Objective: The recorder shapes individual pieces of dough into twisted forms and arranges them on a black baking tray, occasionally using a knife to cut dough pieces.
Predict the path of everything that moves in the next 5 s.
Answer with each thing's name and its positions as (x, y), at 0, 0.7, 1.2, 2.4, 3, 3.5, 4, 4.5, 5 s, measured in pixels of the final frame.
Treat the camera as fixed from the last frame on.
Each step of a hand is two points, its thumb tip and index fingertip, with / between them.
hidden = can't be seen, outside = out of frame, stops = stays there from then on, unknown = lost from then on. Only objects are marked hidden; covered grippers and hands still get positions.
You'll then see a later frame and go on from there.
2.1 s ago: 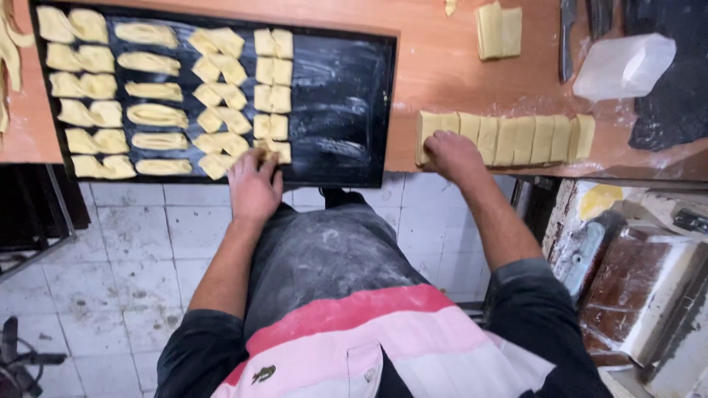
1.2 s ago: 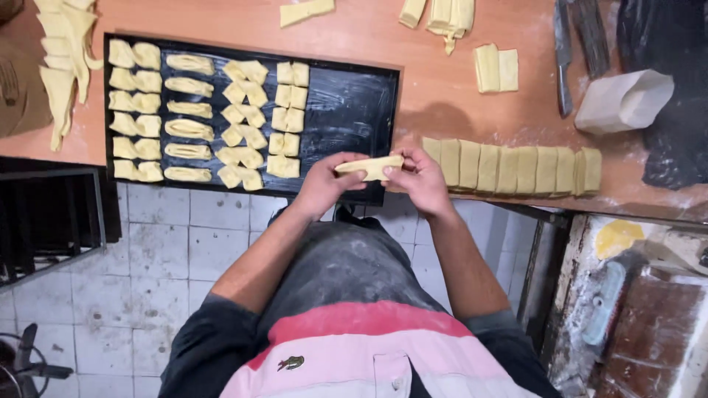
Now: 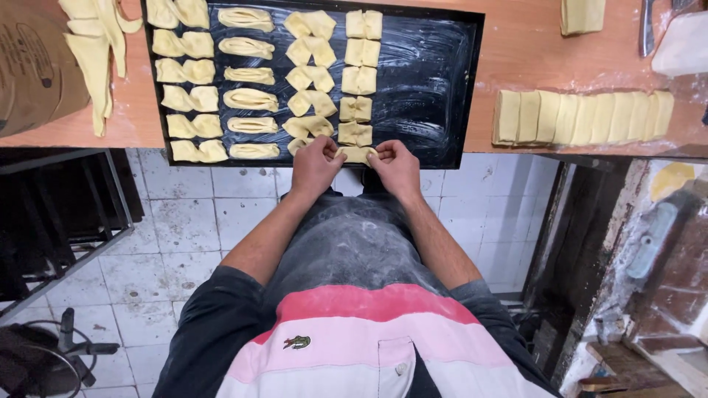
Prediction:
kitchen knife: (646, 28) (646, 28) (646, 28) (646, 28) outside (650, 67) (536, 70) (522, 55) (528, 79)
dough piece: (356, 155) (366, 153) (373, 152) (360, 143) stops
dough piece: (507, 116) (507, 116) (507, 116) (476, 124) (485, 131) (487, 54) (490, 42) (486, 42) (480, 43)
left hand: (345, 156)/(335, 152) (357, 168)/(353, 165) (366, 170)/(366, 164) (488, 146)/(487, 141) (489, 145)/(491, 130) (501, 47)/(485, 51) (496, 32)/(494, 24) (488, 32)/(486, 25) (480, 33)/(478, 23)
right hand: (370, 155)/(379, 152) (364, 172)/(364, 161) (505, 147)/(513, 145) (595, 116)/(597, 107) (614, 29)/(631, 13) (613, 91)/(602, 96) (515, 120)/(527, 85) (505, 117)/(511, 74) (521, 132)/(514, 91)

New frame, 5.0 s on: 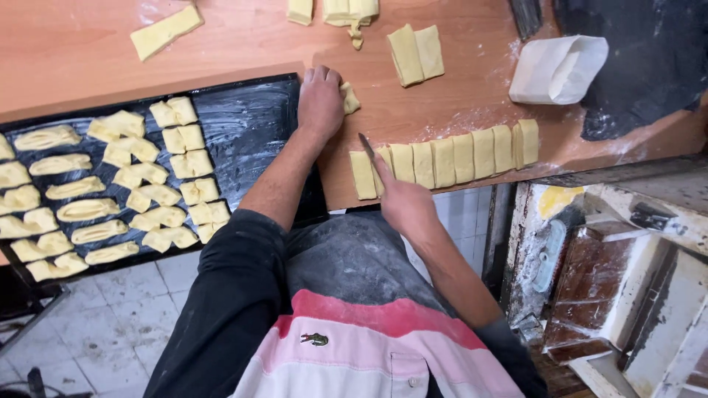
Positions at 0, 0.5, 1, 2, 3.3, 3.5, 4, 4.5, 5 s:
kitchen knife: (372, 155) (446, 222) (441, 236) (422, 200) (362, 146) (382, 201) (435, 260) (446, 262) (419, 232)
dough piece: (347, 98) (352, 72) stops
dough piece: (363, 175) (363, 175) (379, 165) (353, 113) (355, 113) (356, 117) (346, 113) stops
left hand: (342, 91)/(338, 81) (380, 169)/(381, 162) (389, 186)/(381, 178) (357, 125)/(353, 117) (353, 103)/(348, 95) (356, 111)/(353, 93) (381, 191)/(381, 180) (378, 173)/(370, 168) (369, 155)/(366, 146)
right hand: (392, 192)/(379, 152) (432, 235)/(441, 216) (411, 238)/(417, 233) (403, 199)/(401, 202) (363, 178)/(367, 170) (379, 225)/(385, 218) (418, 254)/(420, 244) (426, 254)/(428, 240) (404, 241)/(410, 228)

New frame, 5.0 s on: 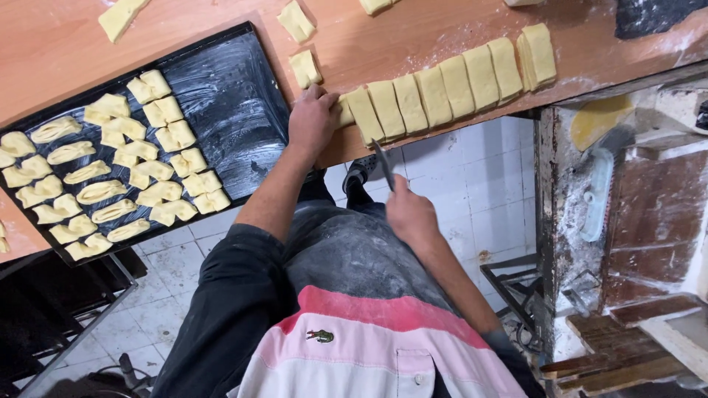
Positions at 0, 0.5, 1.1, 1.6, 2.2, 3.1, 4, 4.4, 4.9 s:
kitchen knife: (387, 171) (354, 144) (399, 211) (441, 189) (507, 178) (587, 81) (539, 98) (407, 89) (385, 82)
dough piece: (343, 109) (346, 113) (346, 124) (327, 123) (304, 122) stops
dough piece: hidden hidden (542, 53) (542, 53) (542, 53) (539, 51) (396, 25) (353, 62) (360, 56)
left hand: (338, 108)/(336, 99) (336, 109)/(335, 97) (337, 120)/(331, 107) (337, 97)/(330, 91) (438, 98)/(433, 97) (544, 83)/(548, 74) (412, 26)/(400, 1) (348, 62)/(339, 46) (353, 49)/(347, 31)
right hand: (391, 194)/(398, 179) (363, 177)/(369, 160) (394, 215)/(403, 206) (435, 193)/(439, 187) (500, 182)/(501, 181) (559, 82)/(569, 81) (513, 108)/(522, 99) (425, 113)/(432, 113) (400, 110)/(409, 110)

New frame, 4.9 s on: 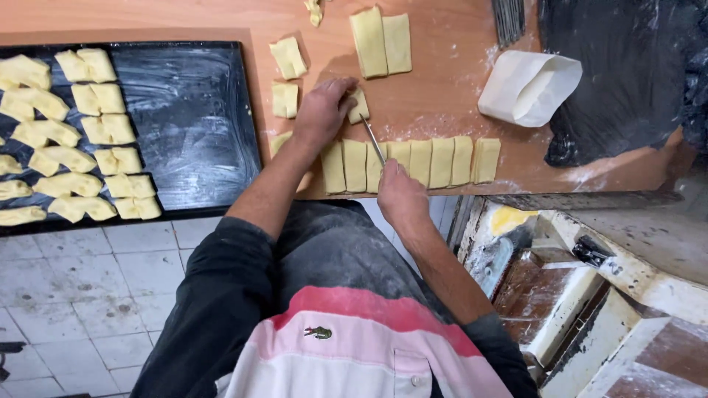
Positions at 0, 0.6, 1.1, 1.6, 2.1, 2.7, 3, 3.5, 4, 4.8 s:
kitchen knife: (376, 144) (370, 138) (435, 165) (500, 222) (508, 187) (509, 186) (504, 185) (515, 194) (495, 184) (426, 158)
dough piece: (486, 160) (486, 160) (486, 160) (486, 160) (487, 157) (491, 162) (490, 161) (484, 152) (433, 128) (417, 129)
left hand: (354, 102)/(353, 82) (355, 95)/(355, 82) (347, 100)/(359, 80) (427, 136)/(437, 122) (500, 196)/(502, 178) (502, 183)/(504, 171) (505, 184)/(509, 170) (465, 129)/(465, 133) (434, 131)/(429, 115) (416, 123)/(417, 110)
right hand: (383, 176)/(390, 176) (380, 171)/(382, 165) (428, 179)/(433, 184) (488, 223)/(488, 227) (493, 191)/(501, 190) (496, 187)/(500, 188) (491, 182)/(494, 181) (500, 187)/(510, 182) (490, 196)/(494, 197) (437, 190)/(440, 184)

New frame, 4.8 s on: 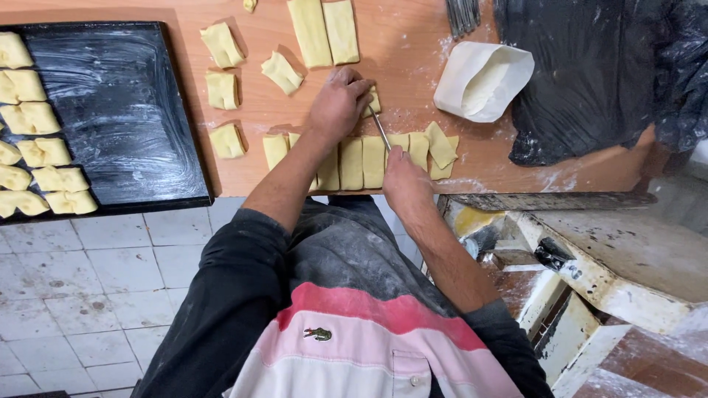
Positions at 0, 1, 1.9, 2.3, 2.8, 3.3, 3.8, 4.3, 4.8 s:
kitchen knife: (383, 133) (486, 197) (453, 173) (434, 159) (410, 134) (404, 124) (410, 130) (491, 164) (493, 149)
dough piece: (371, 101) (327, 81) stops
dough piece: (440, 145) (440, 142) (377, 85) (382, 58) (382, 91) (389, 92) (389, 93) (368, 88) (371, 119)
left hand: (370, 96)/(371, 83) (465, 177)/(468, 152) (404, 98)/(398, 90) (411, 79)/(406, 72) (403, 76)/(396, 72) (400, 85)/(391, 76) (398, 89)/(390, 78) (394, 98)/(381, 84) (431, 142)/(422, 124)
right hand: (394, 166)/(397, 161) (485, 201)/(490, 205) (460, 187)/(465, 185) (439, 172)/(445, 169) (426, 157)/(432, 155) (421, 157)/(425, 146) (433, 158)/(433, 149) (492, 183)/(498, 182) (490, 164)/(512, 149)

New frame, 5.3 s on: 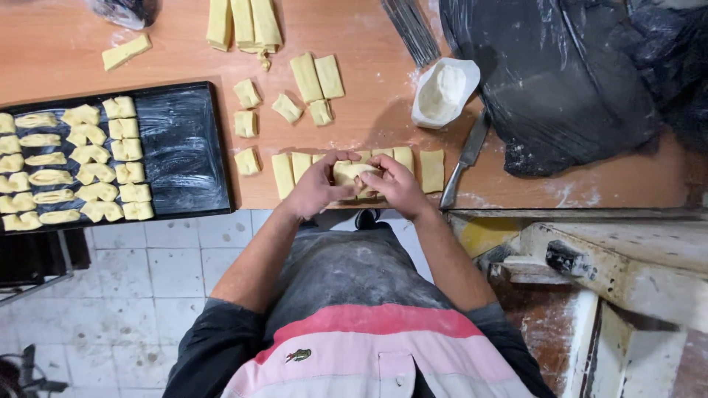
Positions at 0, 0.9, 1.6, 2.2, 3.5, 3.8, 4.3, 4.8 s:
dough piece: (246, 124) (246, 124) (246, 124) (246, 124) (265, 125) (266, 136) (269, 158) (273, 167)
dough piece: (354, 175) (260, 199) (224, 188) (197, 140) (183, 100) stops
left hand: (356, 192)/(356, 161) (182, 224)/(189, 206) (145, 196)/(150, 186) (132, 130)/(135, 124) (115, 94)/(116, 89) (193, 143)/(199, 136) (231, 151)/(235, 143) (240, 151)/(245, 148)
right hand: (365, 177)/(361, 169) (228, 213)/(224, 185) (203, 194)/(211, 180) (180, 137)/(179, 132) (229, 118)/(234, 99) (235, 131)/(248, 123) (251, 149)/(256, 142) (254, 162)/(261, 151)

